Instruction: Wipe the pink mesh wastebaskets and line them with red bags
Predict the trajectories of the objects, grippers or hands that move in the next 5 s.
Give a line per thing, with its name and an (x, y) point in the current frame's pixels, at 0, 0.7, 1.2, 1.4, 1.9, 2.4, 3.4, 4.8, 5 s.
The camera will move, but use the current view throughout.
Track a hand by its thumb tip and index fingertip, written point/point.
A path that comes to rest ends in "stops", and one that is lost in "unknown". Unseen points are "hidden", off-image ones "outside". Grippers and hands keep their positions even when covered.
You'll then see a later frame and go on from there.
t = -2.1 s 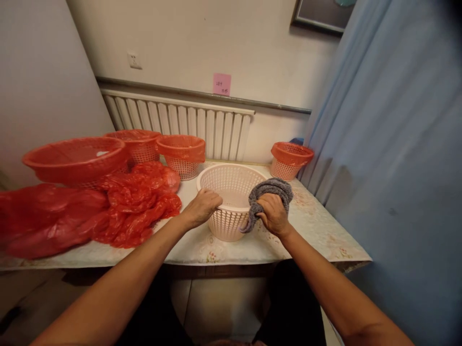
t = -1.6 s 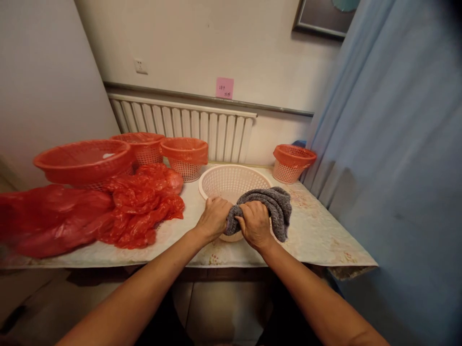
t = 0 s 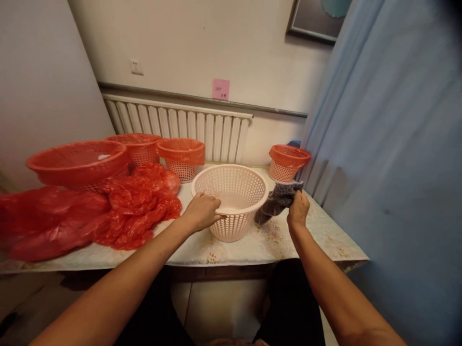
pink mesh wastebasket: (231, 201) (241, 210) (236, 209) (233, 209) (234, 210) stops
gray cleaning cloth: (278, 200) (265, 206) (245, 217) (258, 212) (258, 221) (259, 209) (271, 213) stops
left hand: (226, 214)/(218, 211) (221, 207)/(223, 211) (227, 220)/(229, 217) (227, 227)/(228, 226) (227, 232)/(229, 229) (224, 245)/(227, 239) (232, 230)/(234, 223) (230, 234)/(233, 228) (230, 234)/(232, 229)
right hand: (298, 191)/(291, 197) (282, 193)/(275, 195) (227, 212)/(227, 200) (247, 206)/(245, 197) (246, 219)/(243, 210) (243, 194)/(241, 188) (258, 199)/(258, 193) (259, 202)/(259, 195) (260, 203)/(259, 196)

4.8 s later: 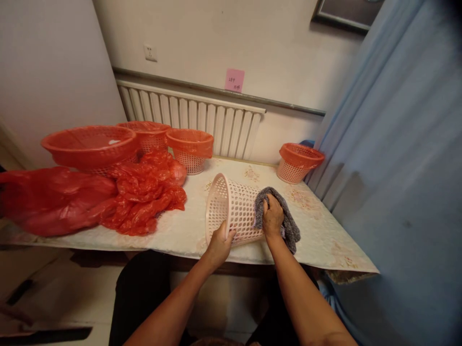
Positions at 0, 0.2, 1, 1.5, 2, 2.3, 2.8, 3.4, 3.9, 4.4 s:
gray cleaning cloth: (276, 214) (276, 215) (264, 226) (260, 209) (266, 223) (246, 219) (255, 208) (276, 214) (254, 217) (276, 212)
left hand: (234, 231)/(236, 225) (233, 231)/(236, 225) (229, 232)/(234, 222) (227, 228)/(231, 221) (226, 230)/(230, 223) (225, 232)/(231, 225) (230, 237)/(233, 228) (231, 226)/(234, 221) (225, 238)/(232, 228) (225, 244)/(230, 236)
right hand: (266, 201)/(266, 194) (266, 202)/(266, 194) (252, 219)/(251, 210) (247, 197)/(245, 188) (257, 214)/(257, 205) (229, 212)/(223, 202) (237, 196)/(234, 187) (278, 208)/(278, 201) (229, 215)/(224, 206) (273, 202)/(270, 197)

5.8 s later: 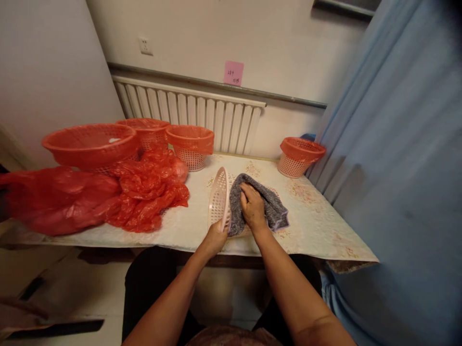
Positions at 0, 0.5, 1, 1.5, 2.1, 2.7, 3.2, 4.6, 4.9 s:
gray cleaning cloth: (256, 202) (275, 209) (251, 215) (256, 202) (279, 208) (257, 221) (257, 204) (257, 214) (256, 207)
left hand: (232, 225)/(237, 217) (232, 230)/(236, 225) (230, 232)/(237, 229) (233, 240)/(237, 237) (238, 228)/(241, 217) (236, 233)/(243, 227) (233, 242)/(238, 238) (235, 236)/(243, 227) (237, 239)/(242, 232)
right hand: (243, 193)/(238, 185) (279, 206)/(281, 199) (233, 213)/(228, 201) (239, 191)/(234, 182) (267, 199)/(265, 191) (246, 218)/(241, 209) (241, 195)/(237, 186) (242, 207)/(236, 200) (242, 198)/(236, 189)

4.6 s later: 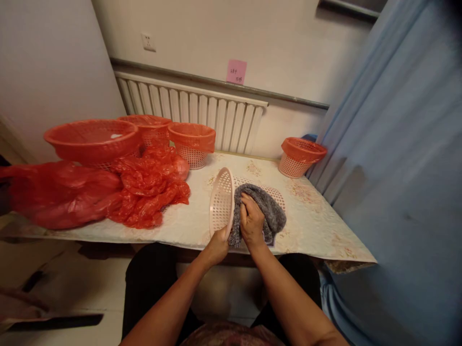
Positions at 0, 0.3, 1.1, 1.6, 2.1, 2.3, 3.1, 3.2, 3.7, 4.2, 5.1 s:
gray cleaning cloth: (258, 212) (257, 205) (280, 212) (258, 213) (259, 207) (261, 206) (257, 221) (257, 214) (257, 207) (281, 205) (256, 207)
left hand: (236, 234)/(244, 225) (237, 237)/(242, 230) (239, 228)/(244, 221) (235, 237)/(245, 230) (245, 229)/(246, 215) (242, 223)/(246, 211) (235, 231)/(243, 223) (236, 235)/(244, 226) (243, 227)/(246, 214) (238, 227)/(242, 219) (234, 237)/(242, 230)
right hand: (244, 205)/(237, 198) (243, 196)/(238, 187) (283, 213)/(283, 204) (245, 209)/(238, 201) (243, 206)/(238, 194) (251, 203)/(246, 192) (248, 220)/(242, 211) (244, 210)/(236, 201) (243, 207)/(237, 195) (281, 207)/(280, 197) (244, 199)/(235, 190)

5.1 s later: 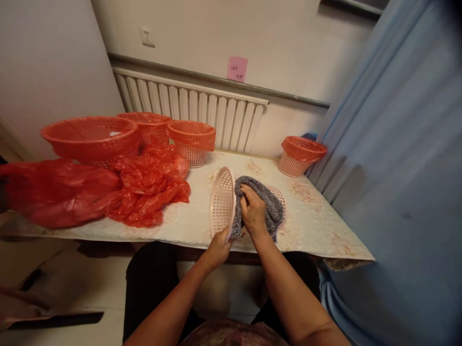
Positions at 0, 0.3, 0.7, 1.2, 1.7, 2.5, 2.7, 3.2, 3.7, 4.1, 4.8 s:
gray cleaning cloth: (258, 206) (258, 209) (277, 206) (270, 213) (253, 212) (254, 218) (254, 219) (255, 221) (254, 219) (253, 217) (281, 208)
left hand: (236, 236)/(244, 229) (243, 232)/(246, 220) (238, 227)/(243, 216) (233, 220)/(237, 213) (232, 229)/(237, 222) (235, 244)/(240, 237) (234, 245)/(239, 238) (234, 245)/(238, 236) (238, 244)/(241, 238) (237, 239)/(238, 225) (232, 220)/(234, 213)
right hand: (245, 198)/(237, 189) (244, 205)/(238, 192) (267, 203)/(263, 191) (268, 217)/(265, 206) (240, 209)/(231, 201) (241, 213)/(235, 200) stops

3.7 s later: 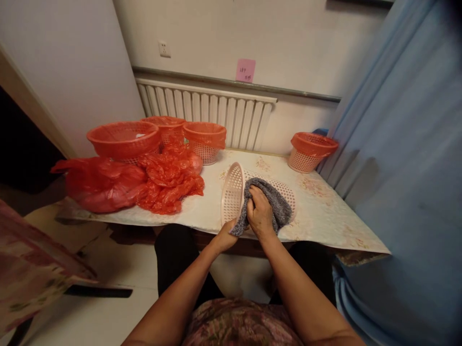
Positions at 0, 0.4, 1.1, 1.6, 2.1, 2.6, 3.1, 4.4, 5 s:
pink mesh wastebasket: (255, 200) (255, 196) (259, 193) (258, 190) (257, 193) (261, 192) (257, 191) (254, 193) (253, 196)
gray cleaning cloth: (263, 203) (263, 201) (289, 197) (269, 202) (264, 188) (270, 190) (285, 195) (283, 197) (266, 189)
left hand: (249, 226)/(252, 222) (248, 220)/(249, 210) (243, 206)/(245, 200) (242, 206)/(245, 199) (241, 211)/(243, 204) (256, 195)/(255, 186) (246, 202)/(247, 197) (243, 218)/(249, 214) (244, 224)/(247, 222)

